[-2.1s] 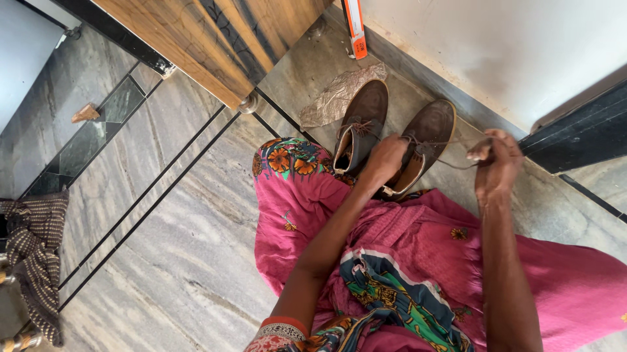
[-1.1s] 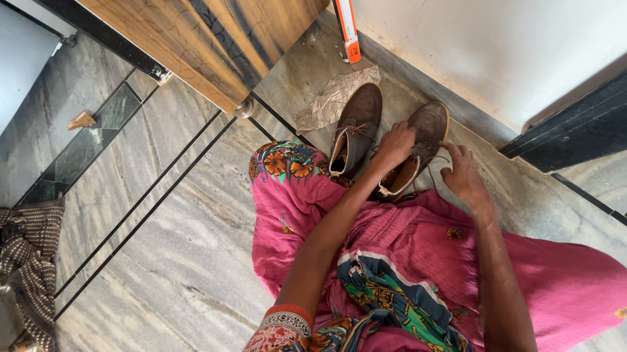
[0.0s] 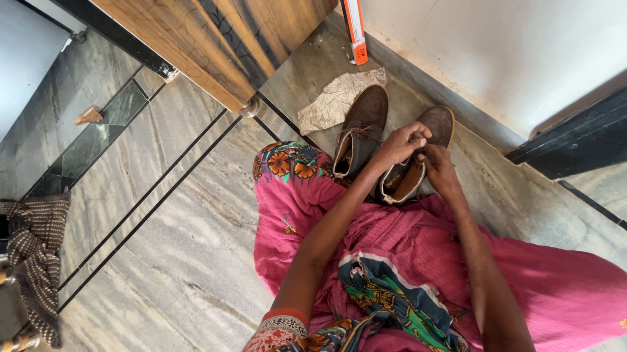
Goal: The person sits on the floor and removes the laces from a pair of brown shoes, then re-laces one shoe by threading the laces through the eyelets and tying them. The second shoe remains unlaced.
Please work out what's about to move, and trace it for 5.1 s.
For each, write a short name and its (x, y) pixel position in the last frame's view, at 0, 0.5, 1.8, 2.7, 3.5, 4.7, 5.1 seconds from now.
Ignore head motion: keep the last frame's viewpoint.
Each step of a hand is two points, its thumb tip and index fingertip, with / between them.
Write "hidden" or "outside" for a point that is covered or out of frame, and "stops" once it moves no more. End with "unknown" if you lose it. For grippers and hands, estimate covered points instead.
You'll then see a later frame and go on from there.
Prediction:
brown shoelace: (423, 152) (433, 163) (441, 135) (424, 147) (413, 129) (405, 141) (423, 146)
left hand: (424, 140)/(426, 135) (429, 155)/(430, 144) (427, 130)/(427, 129) (423, 139)/(425, 133) (419, 142)/(417, 144) (407, 131)/(405, 127) (401, 131)/(395, 121)
right hand: (419, 156)/(423, 145) (444, 142)/(439, 142) (449, 144)/(446, 136) (429, 153)/(428, 150) (417, 176)/(418, 161) (420, 169)/(413, 159) (449, 150)/(449, 145)

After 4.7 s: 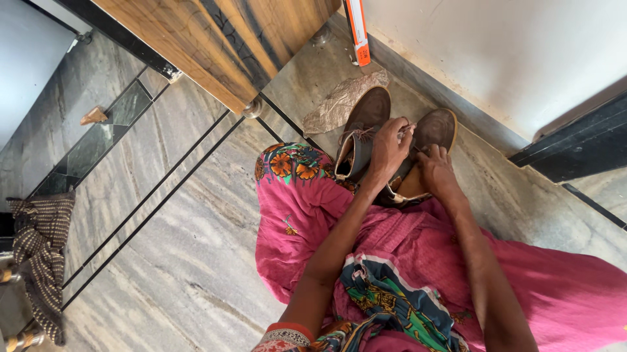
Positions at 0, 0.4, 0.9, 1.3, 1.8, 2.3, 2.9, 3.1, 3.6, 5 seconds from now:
brown shoelace: (409, 139) (427, 145) (448, 142) (450, 151) (450, 154) (463, 161) (501, 177) (492, 182) (491, 159) (581, 157)
left hand: (412, 129)/(409, 125) (405, 129)/(399, 119) (430, 144)/(428, 142) (468, 133)/(476, 126) (436, 159)/(443, 150) (447, 147)/(451, 144) (455, 180)/(457, 172) (476, 187)/(475, 187) (486, 209)/(501, 184) (421, 163)/(430, 169)
right hand: (423, 168)/(417, 157) (453, 149)/(453, 144) (484, 144)/(478, 145) (437, 160)/(439, 151) (469, 149)/(463, 150) (493, 144)/(478, 149) (590, 160)/(566, 172) (545, 140)/(530, 143) (503, 149)/(499, 144) outside/(620, 154)

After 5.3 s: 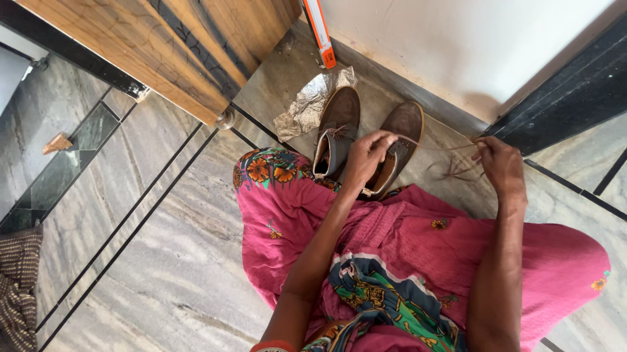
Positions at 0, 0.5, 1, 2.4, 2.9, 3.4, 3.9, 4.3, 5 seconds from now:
brown leather shoe: (398, 149) (398, 149) (398, 149) (398, 149) (398, 149) (392, 138) (390, 131) stops
brown shoelace: (451, 159) (443, 160) (433, 161) (436, 170) (435, 170) (445, 169) (462, 163) stops
left hand: (392, 139)/(396, 136) (403, 135)/(409, 131) (414, 148)/(414, 144) (422, 153)/(422, 148) (426, 158)/(421, 152) (385, 164)/(390, 147) (398, 139)/(392, 134) (387, 139)/(386, 137) (384, 140)/(390, 135)
right hand: (483, 142)/(478, 139) (493, 139)/(495, 127) (450, 149)/(444, 146) (435, 151)/(434, 142) (429, 151)/(429, 145) (442, 145)/(440, 140) (405, 147)/(404, 147) (398, 145)/(400, 144) (400, 145)/(403, 142)

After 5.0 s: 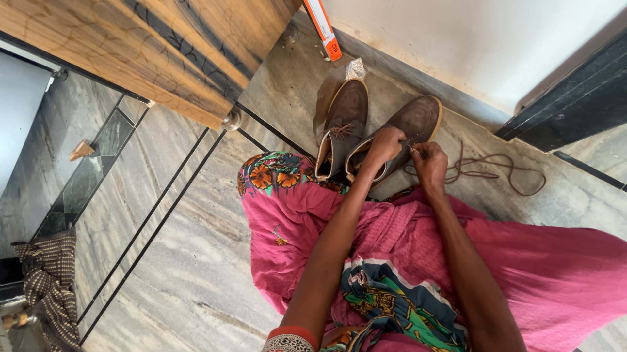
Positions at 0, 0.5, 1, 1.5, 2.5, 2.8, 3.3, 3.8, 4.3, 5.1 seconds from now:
brown leather shoe: (399, 140) (402, 141) (398, 151) (401, 148) (395, 155) (393, 157) (389, 158) (377, 163) stops
brown shoelace: (483, 168) (485, 171) (482, 176) (484, 177) (476, 176) (474, 177) (473, 177) (474, 177) (461, 175) (426, 166)
left hand: (396, 144)/(403, 137) (403, 140)/(402, 141) (399, 124)/(400, 124) (392, 135)/(392, 130) (389, 132)/(389, 128) (392, 133)/(391, 130) (388, 130)/(383, 133) (379, 107)/(379, 107) (393, 123)/(393, 126) (393, 119)/(398, 121)
right hand: (413, 151)/(417, 148) (412, 150)/(415, 147) (414, 143)/(415, 134) (429, 136)/(427, 128) (391, 139)/(396, 135) (390, 140)/(393, 135) (389, 137)/(392, 132) (386, 129)/(390, 122) (378, 93)/(379, 92) (386, 94)/(385, 89)

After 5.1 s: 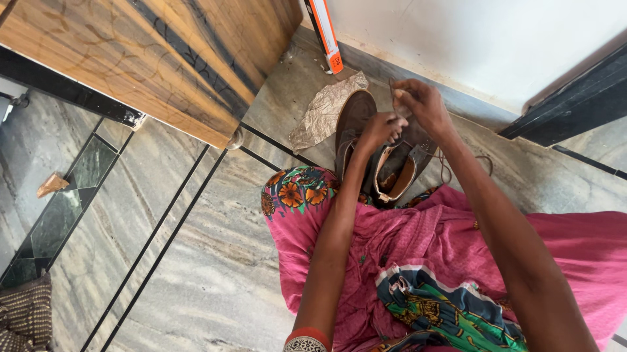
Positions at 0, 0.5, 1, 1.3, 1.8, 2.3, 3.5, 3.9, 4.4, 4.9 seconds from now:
brown leather shoe: (407, 158) (412, 153) (412, 153) (412, 153) (412, 153) (412, 153) (412, 153) (406, 158) (407, 142) (412, 148)
brown shoelace: (446, 161) (408, 141) (444, 125) (424, 110) (424, 113) (432, 118) (424, 139) (449, 137) (461, 135) (460, 135)
left hand: (402, 122)/(406, 124) (387, 102)/(392, 103) (399, 98)/(402, 98) (422, 105)/(423, 99) (424, 105)/(425, 95) (421, 102)/(425, 93) (433, 116)/(436, 111) (415, 162)/(395, 130) (405, 142)/(404, 143) (426, 136)/(421, 137)
right hand: (401, 96)/(398, 92) (422, 152)/(424, 148) (467, 105)/(463, 109) (430, 101)/(432, 103) (432, 101)/(436, 96) (445, 110)/(444, 104) (430, 137)/(431, 130) (462, 121)/(459, 124) (477, 119)/(473, 122) (475, 120)/(469, 120)

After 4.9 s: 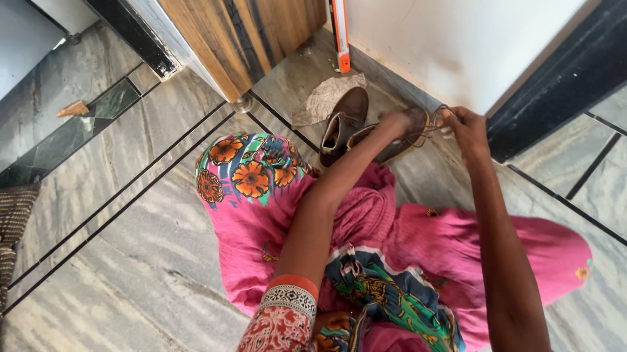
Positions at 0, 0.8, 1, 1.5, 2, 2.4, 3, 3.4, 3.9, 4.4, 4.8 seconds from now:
brown shoelace: (429, 125) (410, 139) (412, 133) (426, 91) (424, 81) (422, 83) (424, 105) (420, 100) (425, 96) (428, 89) (395, 54)
left hand: (408, 131)/(403, 131) (403, 183)/(395, 198) (395, 185)/(387, 187) (446, 49)/(452, 59) (411, 28)/(417, 33) (421, 25)/(425, 23) (441, 77)/(438, 81) (440, 48)/(444, 46) (451, 65)/(447, 65) (453, 39)/(457, 42) outside
right hand: (444, 113)/(440, 114) (418, 114)/(414, 115) (423, 107)/(418, 105) (436, 74)/(433, 73) (439, 122)/(436, 121) (425, 130)/(426, 127) (440, 54)/(438, 51) (437, 60)/(434, 60) (449, 47)/(448, 39) (450, 54)/(445, 45) (439, 114)/(441, 113)

